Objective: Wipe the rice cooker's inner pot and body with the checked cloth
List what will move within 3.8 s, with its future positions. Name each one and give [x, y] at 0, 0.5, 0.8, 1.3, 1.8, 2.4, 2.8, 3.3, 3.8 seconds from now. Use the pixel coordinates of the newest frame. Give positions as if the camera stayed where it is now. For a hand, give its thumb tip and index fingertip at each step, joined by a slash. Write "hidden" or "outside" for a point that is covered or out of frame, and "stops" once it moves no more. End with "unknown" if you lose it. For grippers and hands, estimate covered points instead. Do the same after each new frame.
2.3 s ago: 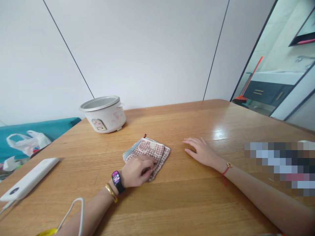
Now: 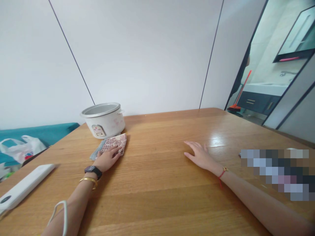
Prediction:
checked cloth: [110, 145] [99, 147] [97, 147] [99, 149] stops
left hand: [121, 152]/[122, 147] [109, 153]/[110, 150] [115, 151]/[116, 146] [134, 159]/[134, 153] stops

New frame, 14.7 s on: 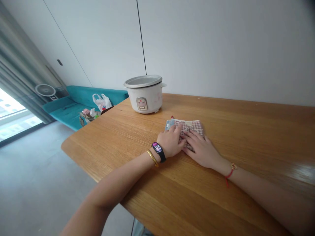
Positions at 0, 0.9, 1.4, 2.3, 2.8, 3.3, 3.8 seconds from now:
checked cloth: [187, 129] [192, 132] [220, 129] stops
white rice cooker body: [145, 98] [145, 98] [148, 98] [159, 109] [160, 109] [165, 107] [175, 102]
grey metal inner pot: [143, 81] [143, 81] [146, 81] [155, 86] [158, 85] [164, 84] [176, 81]
left hand: [185, 141]/[183, 125] [170, 123]/[165, 109] [143, 93]/[137, 90] [154, 105]/[151, 105] [157, 103]/[154, 102] [166, 101]/[163, 99] [177, 97]/[176, 92]
right hand: [182, 148]/[181, 137] [190, 149]/[187, 140] [195, 138]/[200, 130] [195, 138]/[199, 125] stops

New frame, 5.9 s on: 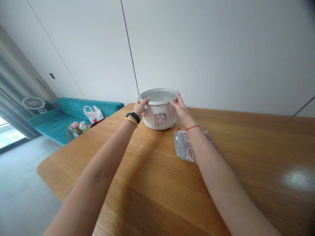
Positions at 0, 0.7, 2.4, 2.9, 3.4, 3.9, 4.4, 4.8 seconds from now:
checked cloth: [188, 146] [188, 146] [188, 146] [188, 146] [188, 146] [198, 145] [171, 130] [153, 152]
grey metal inner pot: [159, 96] [160, 86] [138, 86] [139, 86] [142, 95] [149, 124] [153, 142] [168, 143]
left hand: [150, 98]/[147, 98] [151, 93]/[138, 82] [115, 107]/[109, 96] [115, 107]/[109, 95] [118, 100]/[116, 93] [123, 118]/[127, 113] [135, 132]/[137, 128] [147, 134]/[149, 130]
right hand: [170, 102]/[177, 93] [176, 94]/[181, 89] unknown

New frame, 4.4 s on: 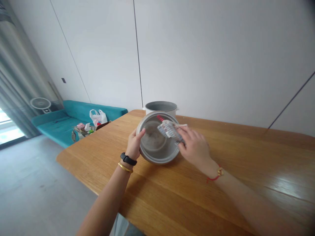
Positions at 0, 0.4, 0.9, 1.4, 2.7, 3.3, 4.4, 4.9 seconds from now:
checked cloth: [171, 130] [156, 148] [161, 152] [155, 150] [189, 147] [177, 120] [194, 146] [165, 153]
grey metal inner pot: [158, 138] [169, 138] [165, 140] [166, 138] [170, 143] [169, 142] [171, 115] [159, 112]
left hand: [147, 129]/[147, 127] [155, 130]/[156, 129] [149, 140]/[148, 137] [150, 141]/[149, 135] [153, 144]/[152, 135] [159, 147]/[157, 137] [161, 152]/[140, 121] [144, 133]/[138, 118]
right hand: [182, 141]/[177, 130] [158, 151]/[155, 148] [159, 160]/[163, 156] [150, 154]/[151, 150] [173, 155]/[177, 160] [180, 133]/[173, 121] [188, 132]/[193, 127] [167, 135]/[168, 140]

